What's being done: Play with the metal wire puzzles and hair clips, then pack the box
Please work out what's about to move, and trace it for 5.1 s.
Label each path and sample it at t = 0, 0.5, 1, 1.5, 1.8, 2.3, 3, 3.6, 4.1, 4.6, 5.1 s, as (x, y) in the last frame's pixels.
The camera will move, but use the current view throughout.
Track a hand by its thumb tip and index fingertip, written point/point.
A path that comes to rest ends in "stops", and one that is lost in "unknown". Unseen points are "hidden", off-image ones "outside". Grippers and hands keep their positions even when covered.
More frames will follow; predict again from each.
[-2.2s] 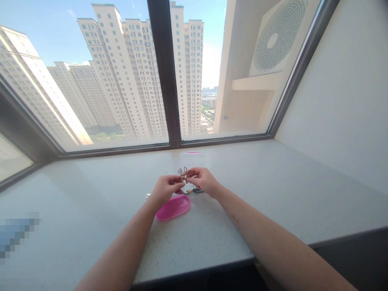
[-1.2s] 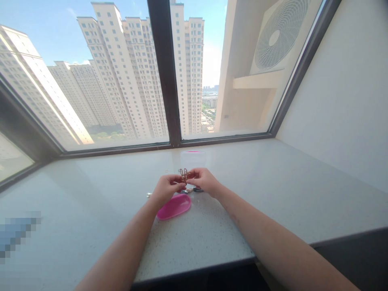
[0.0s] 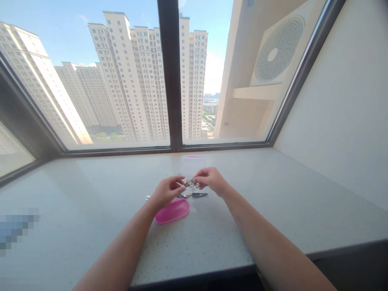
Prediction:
metal wire loop clips: (190, 183) (203, 166) hidden hidden hidden hidden hidden hidden hidden hidden hidden
gold hair clip: (148, 197) (148, 197) (148, 197) (148, 197) (148, 197) (156, 195) (180, 180) stops
gold hair clip: (188, 195) (188, 195) (188, 195) (188, 192) (188, 183) (191, 180) (187, 179) (187, 178) (188, 182) stops
left hand: (185, 188)/(186, 179) (179, 180)/(178, 176) (176, 180)/(176, 179) (173, 187)/(178, 187) (158, 179)/(161, 179) (154, 196)/(153, 197) (182, 184)/(181, 189) (184, 186)/(185, 186) (184, 190)/(186, 186) (182, 189)/(186, 186) (184, 184)/(183, 188)
right hand: (194, 179)/(195, 180) (207, 166)/(209, 167) (204, 167)/(205, 168) (187, 198)/(184, 194) (189, 185)/(188, 184) (191, 179)/(192, 175) (191, 179)/(192, 178) (187, 185)/(185, 184) (188, 180)/(187, 183) (189, 184)/(186, 183) (185, 184)/(186, 186)

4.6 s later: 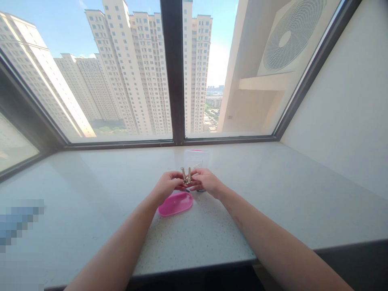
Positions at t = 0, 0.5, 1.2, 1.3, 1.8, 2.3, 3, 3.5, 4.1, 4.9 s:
left hand: (184, 183)/(189, 180) (187, 178)/(186, 181) (188, 183)/(186, 181) (188, 183)/(186, 182) (187, 180)/(186, 180) (181, 182)/(182, 174) (184, 177)/(183, 173) (185, 179)/(184, 180) (185, 178)/(183, 180) (189, 180)/(186, 182)
right hand: (191, 178)/(188, 177) (187, 178)/(188, 180) (186, 183)/(187, 182) (185, 183)/(187, 182) (186, 183)/(187, 179) (187, 177)/(191, 181) (188, 177)/(189, 181) (189, 180)/(188, 180) (191, 181)/(191, 178) (186, 181)/(190, 180)

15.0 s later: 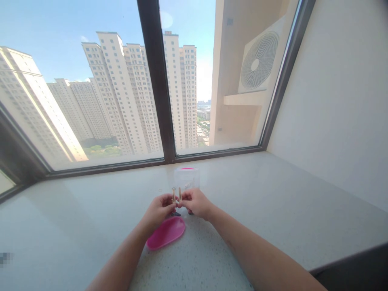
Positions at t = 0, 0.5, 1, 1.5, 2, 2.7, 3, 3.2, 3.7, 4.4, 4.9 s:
left hand: (180, 205)/(180, 201) (180, 206)/(181, 204) (181, 205)/(181, 203) (181, 205)/(182, 202) (181, 204)/(182, 203) (179, 200)/(180, 197) (179, 200)/(179, 196) (178, 199)/(178, 196) (178, 200)/(179, 197) (177, 201)/(179, 199) (175, 198)/(178, 198)
right hand: (179, 206)/(179, 205) (179, 207)/(179, 206) (179, 208)/(178, 207) (179, 205)/(178, 205) (179, 204)/(179, 203) (180, 204)/(178, 203) (179, 206)/(178, 205) (178, 206)/(179, 205) (179, 203)/(178, 204) (180, 197)/(180, 202) (182, 196)/(181, 202)

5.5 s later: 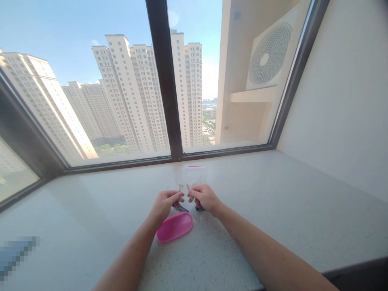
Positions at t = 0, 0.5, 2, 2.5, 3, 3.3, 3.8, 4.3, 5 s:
left hand: (182, 194)/(185, 197) (183, 194)/(186, 193) (184, 197)/(185, 195) (185, 201)/(185, 195) (185, 202)/(185, 194) (185, 201)/(184, 194) (186, 199)/(186, 193) stops
right hand: (190, 192)/(188, 197) (188, 193)/(188, 198) (189, 200)/(186, 198) (189, 202)/(186, 198) (187, 201)/(187, 197) stops

